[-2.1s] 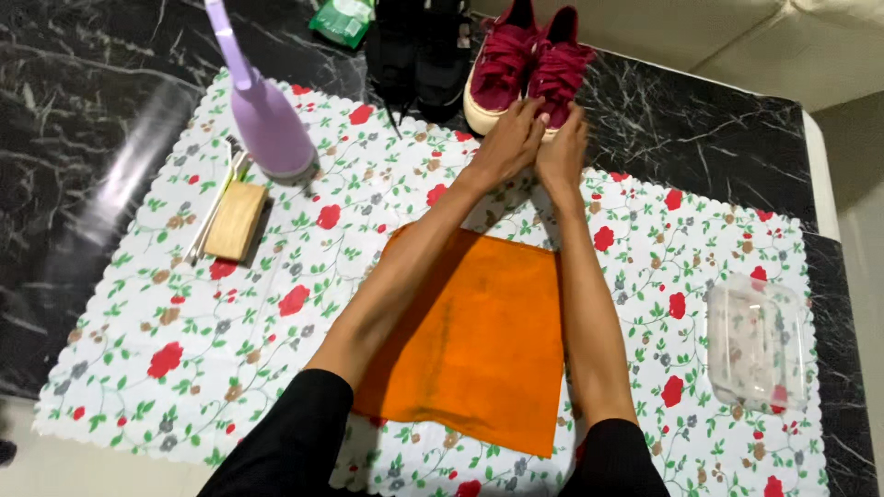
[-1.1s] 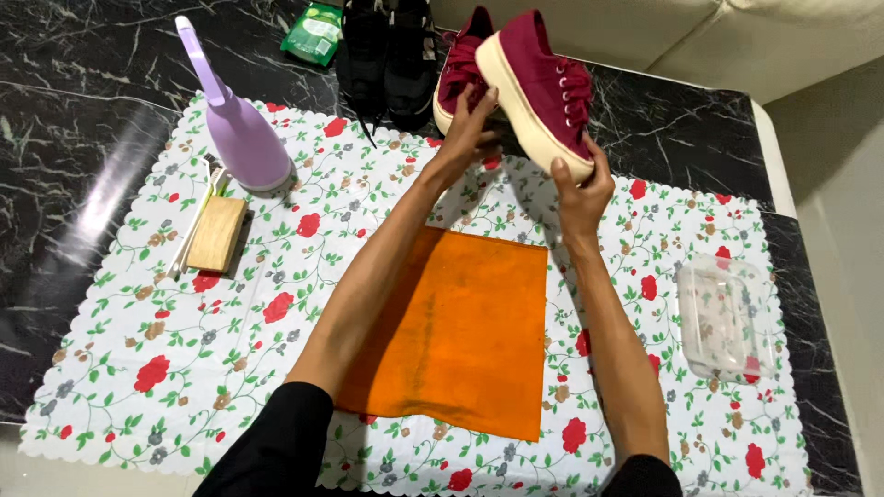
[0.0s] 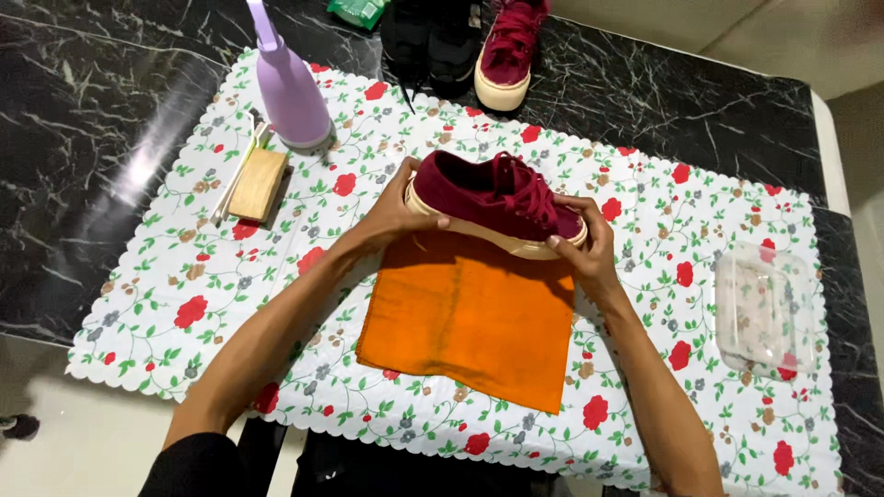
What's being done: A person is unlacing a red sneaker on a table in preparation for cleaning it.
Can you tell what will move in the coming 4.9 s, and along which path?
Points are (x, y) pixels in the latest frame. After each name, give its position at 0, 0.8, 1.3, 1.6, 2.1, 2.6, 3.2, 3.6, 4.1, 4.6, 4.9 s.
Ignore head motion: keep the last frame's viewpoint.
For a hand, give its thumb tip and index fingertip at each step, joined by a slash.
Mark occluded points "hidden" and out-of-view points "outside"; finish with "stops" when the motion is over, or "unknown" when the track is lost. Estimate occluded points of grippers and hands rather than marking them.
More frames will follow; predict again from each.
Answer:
red sneaker with cream sole: (495, 204) (502, 225) (500, 223) (499, 222) (504, 223) (503, 226) (503, 230) (507, 228) (500, 230) (510, 230) (513, 234)
red shoelace: (522, 189) (523, 214) (508, 198) (511, 198) (512, 204) (515, 208) (513, 209) (517, 212) (513, 208) (532, 214) (533, 208)
left hand: (450, 235)/(430, 181) (460, 180)/(462, 170) (502, 182)/(502, 166) (509, 145)/(500, 138) (485, 143)/(483, 139) (515, 187)/(515, 184) (515, 185)/(517, 187) (515, 189)/(515, 187) (515, 188)/(515, 186) (509, 187)/(504, 178) (532, 205)/(522, 200)
right hand: (546, 239)/(556, 200) (553, 235)/(545, 201) (515, 205)/(527, 193) (530, 206)/(534, 202) (522, 206)/(532, 203) (520, 206)/(526, 204) (510, 202)/(519, 206) (529, 233)/(541, 232) (511, 202)/(520, 204) (575, 144)/(576, 151) (568, 137)/(570, 139)

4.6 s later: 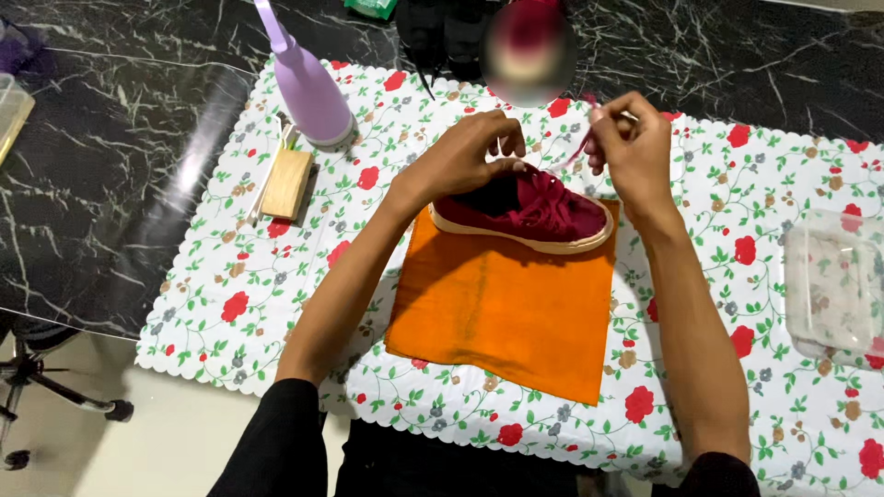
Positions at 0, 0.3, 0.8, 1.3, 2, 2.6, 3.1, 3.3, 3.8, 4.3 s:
red shoelace: (551, 193) (554, 187) (526, 201) (525, 205) (522, 217) (536, 197) stops
left hand: (522, 166)/(517, 157) (548, 183)/(539, 179) (526, 178)/(526, 161) (508, 207)/(515, 199) (514, 219)/(512, 215) (521, 207)/(507, 212) (516, 201)/(505, 206) (516, 201)/(505, 208) (513, 201)/(506, 208) (519, 189)/(509, 195)
right hand: (595, 112)/(597, 120) (588, 106)/(591, 108) (526, 212)/(515, 202) (535, 202)/(530, 201) (533, 199)/(528, 196) (549, 160)/(546, 156) (545, 165)/(543, 158) (546, 163)/(543, 157) (545, 166)/(543, 159) (545, 172)/(540, 155)

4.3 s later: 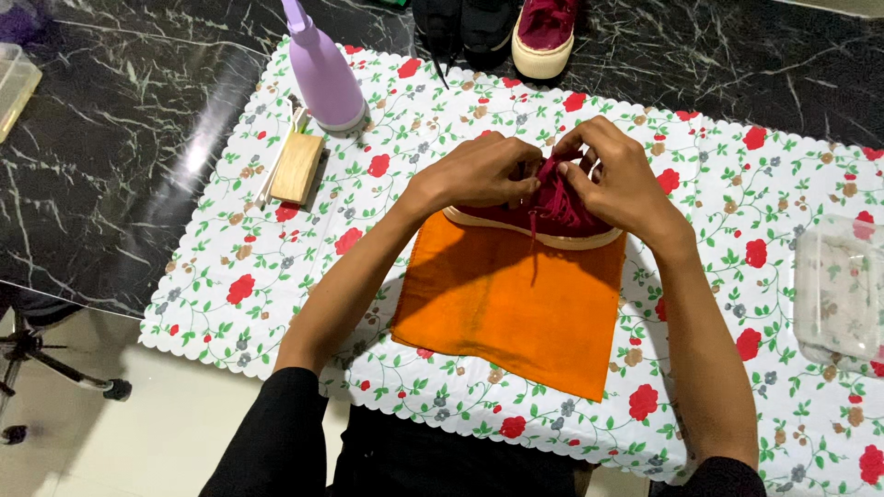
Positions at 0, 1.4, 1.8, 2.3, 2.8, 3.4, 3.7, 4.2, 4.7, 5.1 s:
red shoelace: (552, 192) (568, 181) (563, 195) (548, 207) (545, 218) (553, 205) (554, 207) (547, 208) (559, 202) (549, 208)
left hand: (537, 183)/(526, 189) (557, 161)/(549, 160) (543, 170)/(568, 168) (511, 239)/(512, 233) (537, 168)/(539, 140) (530, 177)/(549, 163) (539, 175)/(569, 144) (546, 163)/(551, 164) (546, 164)/(544, 164) (541, 160)/(542, 162)
right hand: (563, 166)/(560, 149) (599, 101)/(594, 110) (567, 146)/(568, 144) (562, 187)/(569, 186) (563, 169)/(564, 165) (576, 177)/(577, 174) (565, 175)/(555, 174) (548, 176)/(563, 169) (612, 204)/(616, 207) (553, 177)/(563, 169)

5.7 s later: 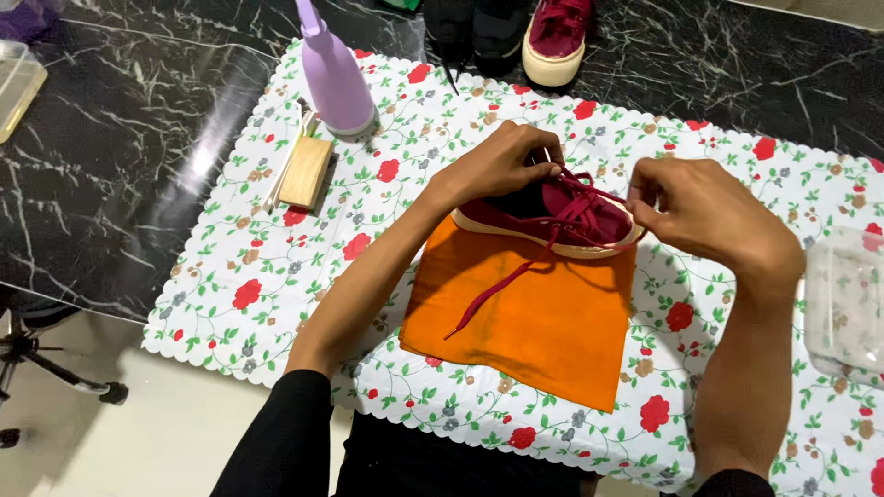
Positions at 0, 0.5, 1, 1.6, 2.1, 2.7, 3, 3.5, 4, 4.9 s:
red shoelace: (576, 207) (565, 215) (575, 209) (589, 219) (580, 223) (574, 246) (575, 241) (574, 235) stops
left hand: (557, 167)/(558, 169) (558, 168)/(559, 169) (560, 172)/(558, 171) (596, 181)/(609, 193) (534, 276)/(537, 277) (556, 220)/(548, 216) (553, 237)/(547, 236) (567, 215)/(558, 211) (570, 154)/(564, 159) (551, 224)/(544, 222)
right hand: (625, 205)/(638, 207) (573, 192)/(578, 187) (631, 217)/(646, 223) (620, 196)/(639, 199) (623, 251)/(625, 253) (567, 212)/(558, 206) (576, 188)/(574, 183) (588, 205)/(581, 194) (578, 223)/(548, 199) (576, 200)/(561, 193)

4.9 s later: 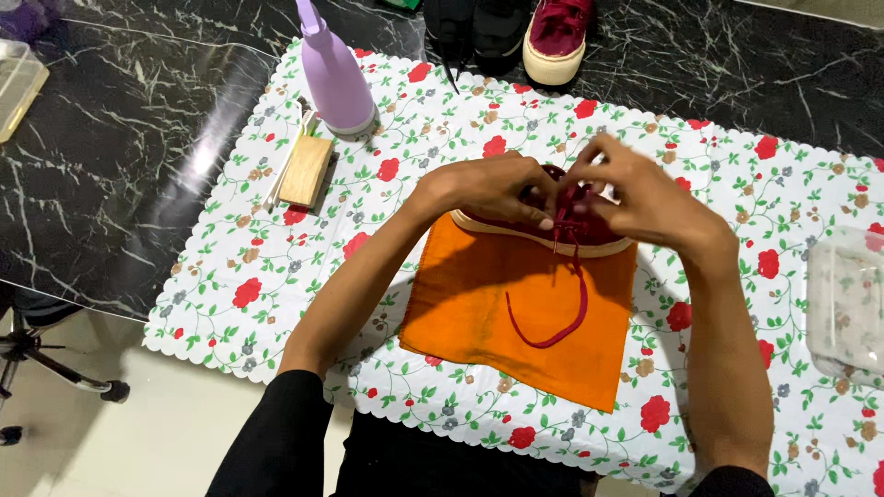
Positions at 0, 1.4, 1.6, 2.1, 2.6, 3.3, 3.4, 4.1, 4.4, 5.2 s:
left hand: (551, 224)/(544, 222) (577, 180)/(585, 185) (559, 199)/(571, 201) (573, 199)/(574, 191) (573, 176)/(571, 174) (572, 175)/(570, 171) (571, 174)/(571, 171) (571, 174)/(564, 174) (566, 170)/(570, 172) (564, 170)/(565, 173)
right hand: (576, 200)/(561, 194) (599, 190)/(575, 183) (594, 192)/(571, 186) (572, 205)/(573, 193) (575, 188)/(584, 189) (594, 178)/(601, 187) (584, 170)/(591, 186) (587, 169)/(591, 196) (574, 199)/(561, 176) (566, 189)/(580, 163)

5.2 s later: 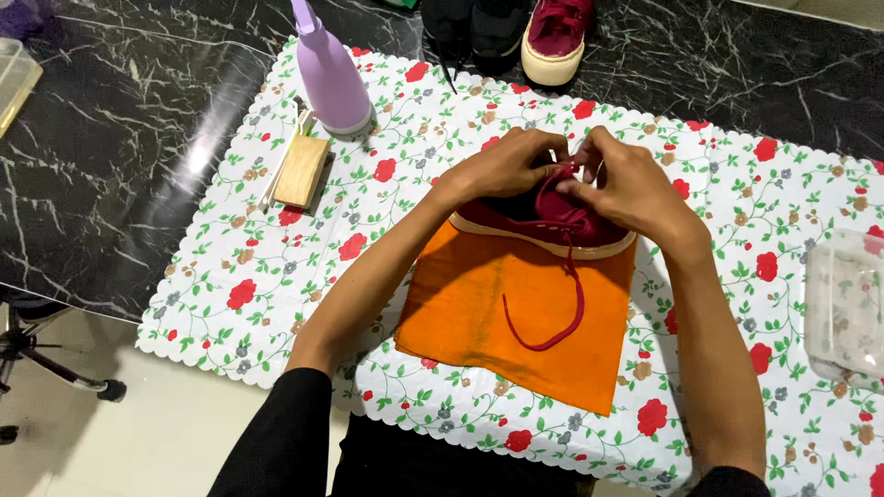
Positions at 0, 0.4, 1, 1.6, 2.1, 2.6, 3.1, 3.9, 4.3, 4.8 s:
red shoelace: (569, 221) (569, 220) (569, 213) (566, 216) (572, 210) (570, 214) (578, 195) (566, 215) (568, 232) (569, 236)
left hand: (562, 169)/(563, 172) (555, 168)/(561, 173) (563, 172)/(563, 166) (577, 158)/(578, 157) (563, 168)/(567, 165) (563, 169)/(560, 171) (552, 204)/(579, 188) (539, 138)/(517, 141) (556, 231)/(550, 226) (549, 240)/(542, 241)
right hand: (565, 188)/(578, 162) (573, 165)/(584, 165) (574, 176)/(577, 165) (576, 177)/(575, 170) (584, 162)/(585, 160) (593, 170)/(594, 178) (637, 97)/(651, 100) (578, 207)/(578, 207) (578, 219)/(577, 214) (573, 220)/(592, 225)

